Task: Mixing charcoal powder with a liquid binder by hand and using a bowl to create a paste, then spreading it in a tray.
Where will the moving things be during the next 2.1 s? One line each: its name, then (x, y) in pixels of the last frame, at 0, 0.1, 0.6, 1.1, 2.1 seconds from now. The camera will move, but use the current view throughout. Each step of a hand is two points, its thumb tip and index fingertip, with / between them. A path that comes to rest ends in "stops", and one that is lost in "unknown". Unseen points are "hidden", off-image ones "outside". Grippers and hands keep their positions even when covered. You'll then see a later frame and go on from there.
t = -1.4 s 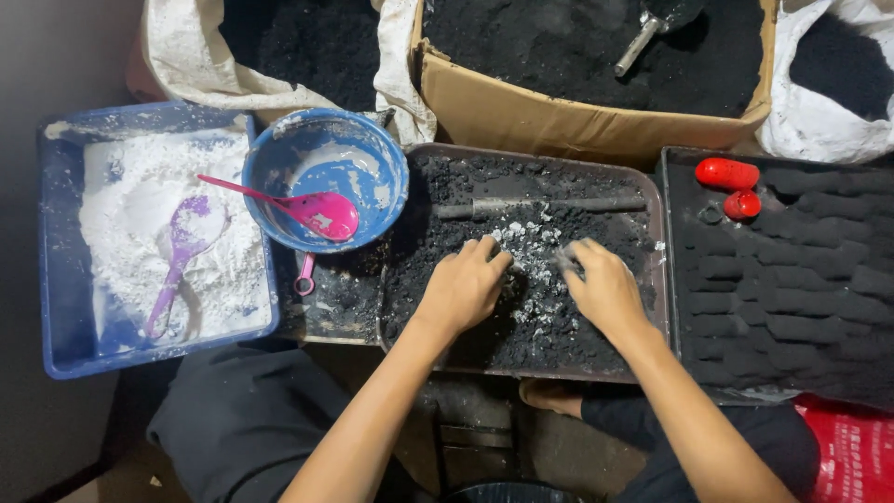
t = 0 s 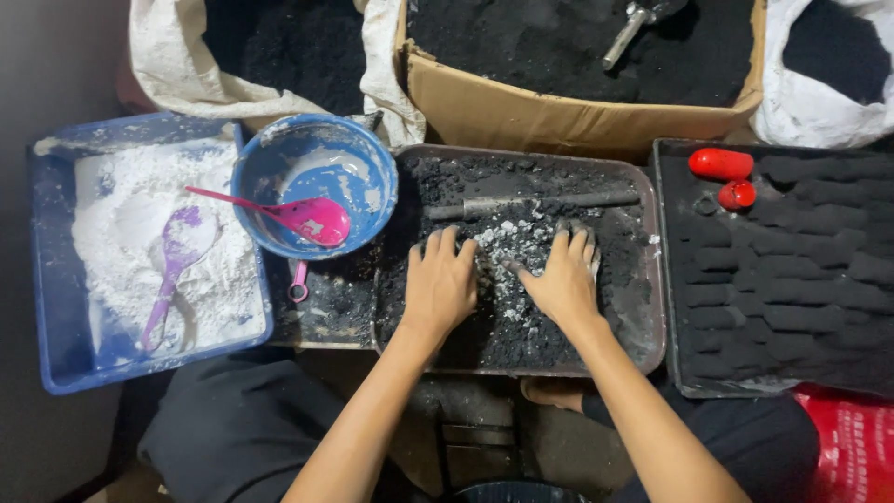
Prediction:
left hand: (470, 273)/(469, 249) (470, 272)/(469, 248) (460, 283)/(463, 256) (461, 274)/(466, 247) (463, 278)/(465, 268)
right hand: (513, 268)/(562, 234) (520, 267)/(562, 236) (558, 237)/(567, 219) (556, 226)/(564, 209) (500, 260)/(518, 274)

